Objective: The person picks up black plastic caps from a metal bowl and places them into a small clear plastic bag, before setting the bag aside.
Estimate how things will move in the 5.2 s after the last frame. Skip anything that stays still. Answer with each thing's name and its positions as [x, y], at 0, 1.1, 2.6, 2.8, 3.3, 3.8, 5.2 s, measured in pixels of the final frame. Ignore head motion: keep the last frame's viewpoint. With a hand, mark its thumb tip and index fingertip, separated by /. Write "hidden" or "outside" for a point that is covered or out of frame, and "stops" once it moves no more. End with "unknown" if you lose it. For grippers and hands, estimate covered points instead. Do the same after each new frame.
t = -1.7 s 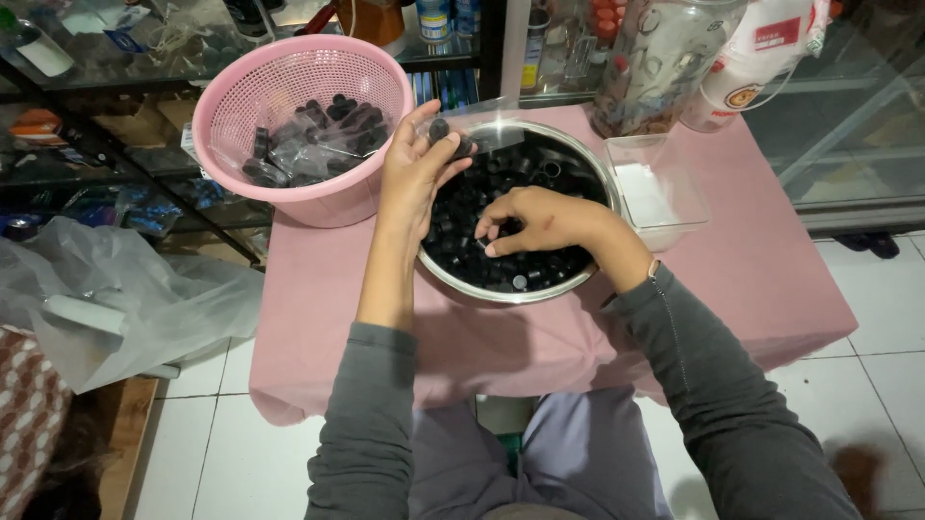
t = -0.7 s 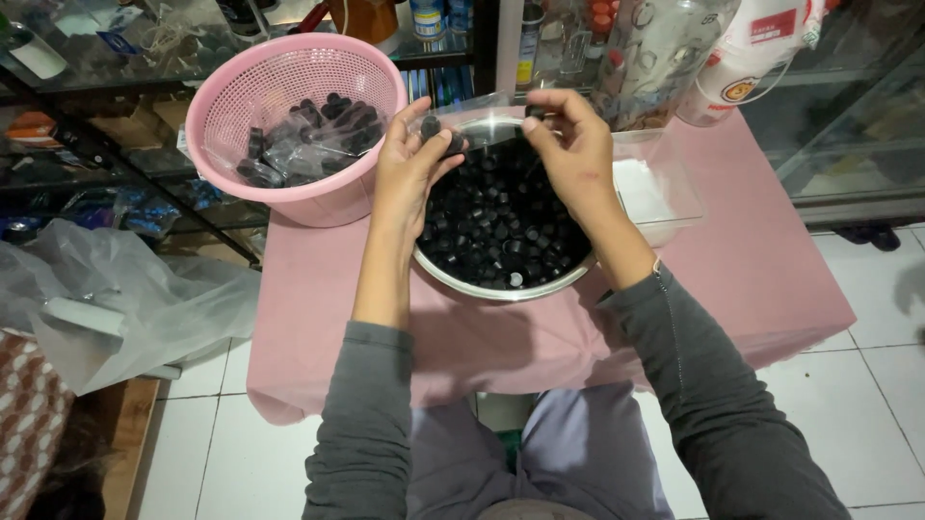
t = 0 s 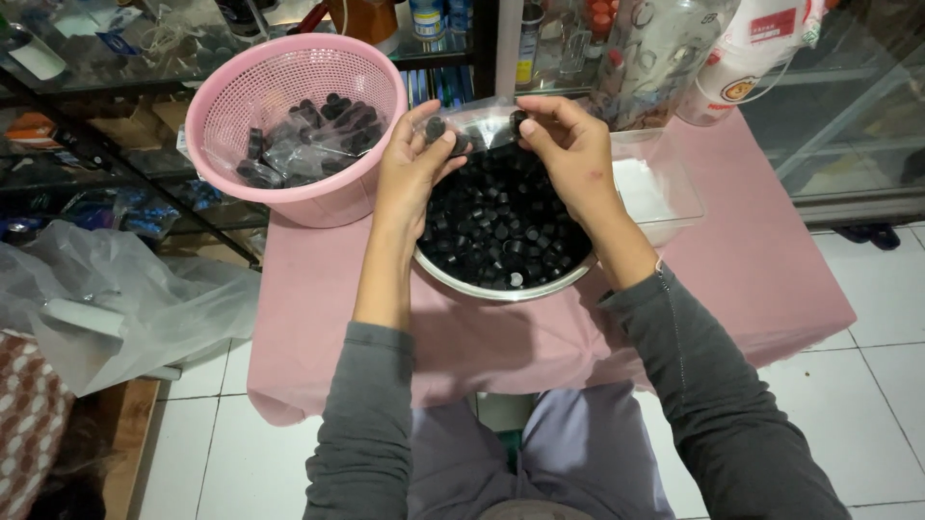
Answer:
small clear plastic bag: [471, 127] [477, 132] [488, 151] [487, 152] [477, 147] [463, 119] [464, 121]
black plastic cap: [519, 121] [498, 136] hidden hidden hidden hidden hidden
left hand: [452, 133]/[439, 104] [456, 136]/[438, 105] [485, 150]/[479, 140] [481, 153]/[476, 142] [466, 145]/[462, 132] [447, 134]/[445, 122] [444, 134]/[443, 120]
right hand: [523, 123]/[518, 104] [533, 107]/[516, 120] [504, 141]/[492, 130] [502, 143]/[489, 134] [507, 135]/[503, 139] [489, 256]/[468, 240] [563, 102]/[569, 75]

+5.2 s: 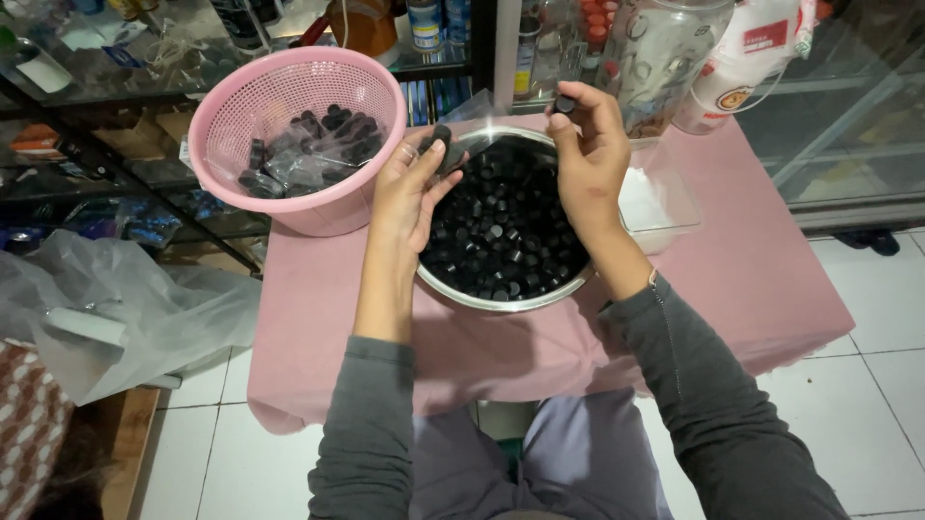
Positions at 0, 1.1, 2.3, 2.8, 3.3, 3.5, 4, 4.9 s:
small clear plastic bag: [461, 131] [476, 145] [470, 148] [471, 151] [472, 168] [479, 183] [482, 176] [489, 190]
black plastic cap: [564, 104] [517, 130] [476, 147] hidden hidden hidden hidden hidden
left hand: [441, 145]/[440, 131] [456, 153]/[452, 134] [461, 150]/[458, 134] [467, 160]/[454, 134] [486, 172]/[471, 143] [491, 173]/[483, 153] [491, 175]/[483, 153] [494, 169]/[490, 157]
right hand: [557, 113]/[563, 87] [524, 129]/[524, 109] [515, 135]/[491, 137] [499, 148]/[484, 147] [496, 154]/[496, 148] [497, 154]/[491, 152] [505, 140]/[506, 145] [493, 149]/[496, 160]

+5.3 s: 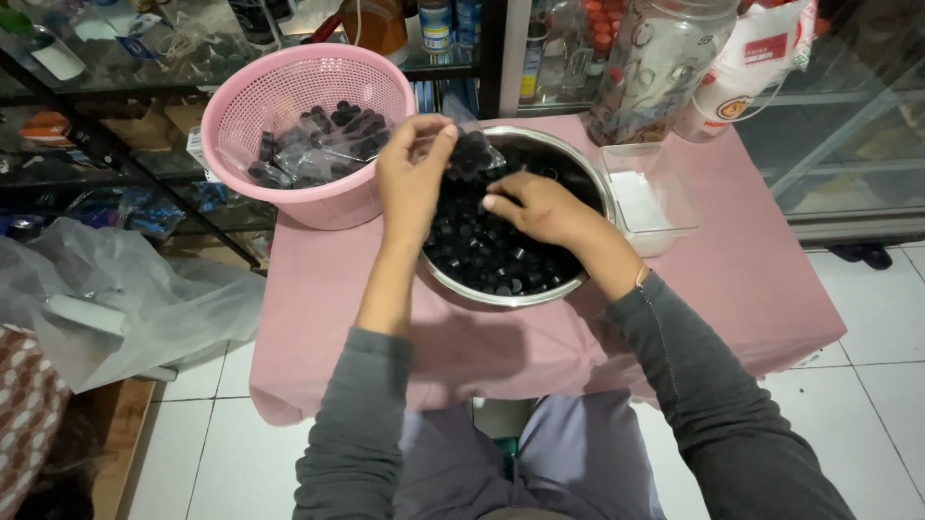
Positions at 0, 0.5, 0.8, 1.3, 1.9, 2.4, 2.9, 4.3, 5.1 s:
small clear plastic bag: [471, 147] [323, 117] [327, 125] [329, 134] stops
small clear plastic bag: hidden hidden hidden hidden hidden hidden hidden [634, 199] [498, 188]
left hand: [450, 129]/[448, 119] [298, 89]/[298, 84] [274, 120]/[298, 92] [338, 137]/[298, 125] [371, 24]/[370, 21] [485, 134]/[485, 112] [488, 197]/[485, 202] [496, 190]/[489, 193] [478, 154]/[484, 153]
right hand: [484, 197]/[488, 191] [484, 229]/[489, 215] [486, 232]/[492, 219] [484, 234]/[494, 223] [486, 237]/[497, 225] [490, 230]/[495, 218] [509, 201]/[516, 198] [661, 192]/[663, 188] [511, 178]/[511, 181]

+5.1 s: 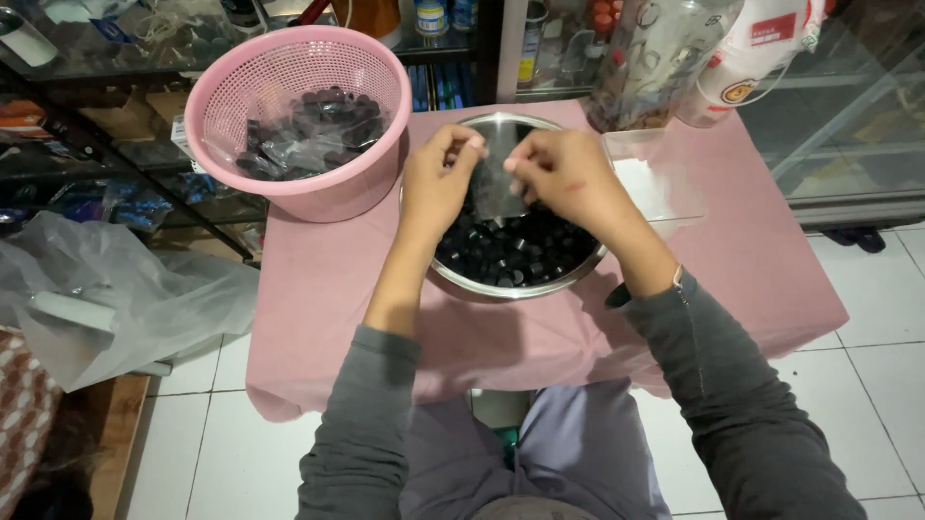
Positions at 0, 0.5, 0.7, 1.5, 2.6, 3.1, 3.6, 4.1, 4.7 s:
small clear plastic bag: [497, 176] [475, 171] [474, 170] [485, 179] [483, 184] [482, 186] [483, 195] [475, 190] [478, 167]
black plastic cap: hidden hidden hidden hidden [521, 124] [505, 135] [497, 145] hidden hidden
left hand: [476, 141]/[483, 139] [453, 134]/[468, 137] [453, 130]/[467, 135] [473, 145]/[480, 146] [474, 146]/[483, 142] [481, 152]/[486, 142] [483, 154]/[485, 146] [486, 155]/[475, 121] [489, 159]/[472, 119]
right hand: [511, 165]/[510, 168] [496, 260]/[496, 252] [494, 210]/[496, 207] [471, 230]/[479, 213] [527, 123]/[516, 100] [503, 136]/[503, 114] [495, 144]/[496, 134] [494, 143]/[497, 160] [502, 143]/[501, 150]

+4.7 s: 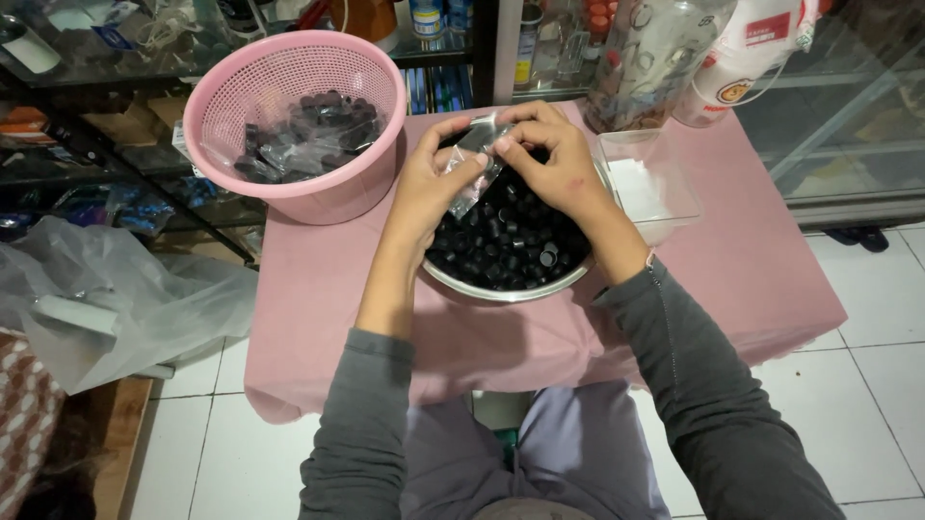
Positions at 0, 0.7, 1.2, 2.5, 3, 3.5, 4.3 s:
small clear plastic bag: [474, 168] [478, 142] [482, 140] [471, 123] [472, 125] stops
black plastic cap: hidden hidden hidden [489, 170] [537, 99] [513, 121] [490, 135]
left hand: [485, 159]/[468, 120] [479, 159]/[455, 111] [481, 160]/[455, 110] [457, 141]/[432, 116] [461, 142]/[438, 118] stops
right hand: [498, 143]/[497, 150] [501, 135]/[493, 148] [491, 147]/[490, 168] [494, 177]/[483, 167] [540, 101]/[541, 75] [518, 117]/[516, 100] [540, 105]/[507, 126]

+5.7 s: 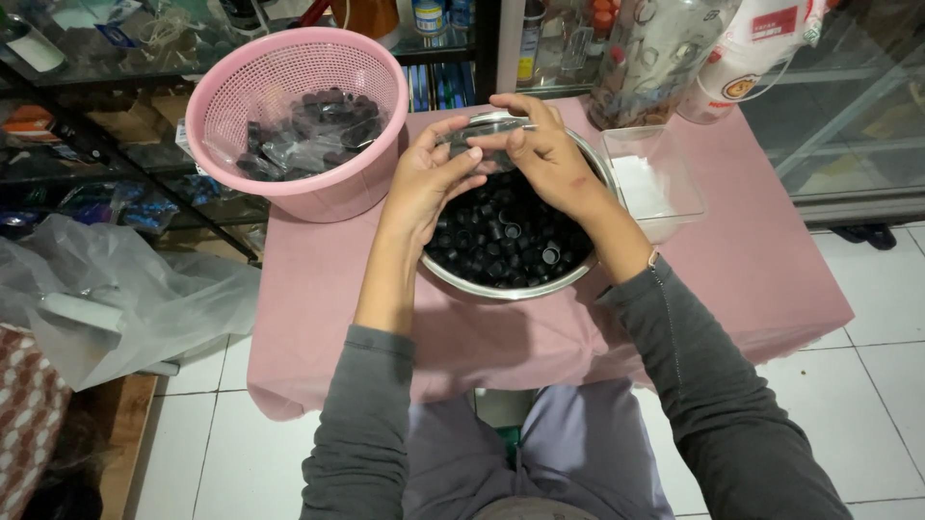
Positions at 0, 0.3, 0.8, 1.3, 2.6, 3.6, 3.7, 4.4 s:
small clear plastic bag: [483, 142] [482, 142] [481, 144] [480, 131] [469, 114] [476, 121] stops
black plastic cap: [461, 144] [459, 141] [459, 143] [449, 139] [436, 132] stops
left hand: [478, 151]/[469, 123] [478, 145]/[474, 126] [472, 145]/[472, 130] [460, 138]/[460, 127] [442, 128]/[440, 116] [445, 129]/[444, 116] stops
right hand: [509, 138]/[474, 141] [504, 137]/[479, 139] [501, 140]/[474, 143] [528, 108]/[506, 125] [492, 185]/[488, 167] [526, 113]/[530, 90] [534, 110]/[540, 80] [533, 109]/[534, 85]

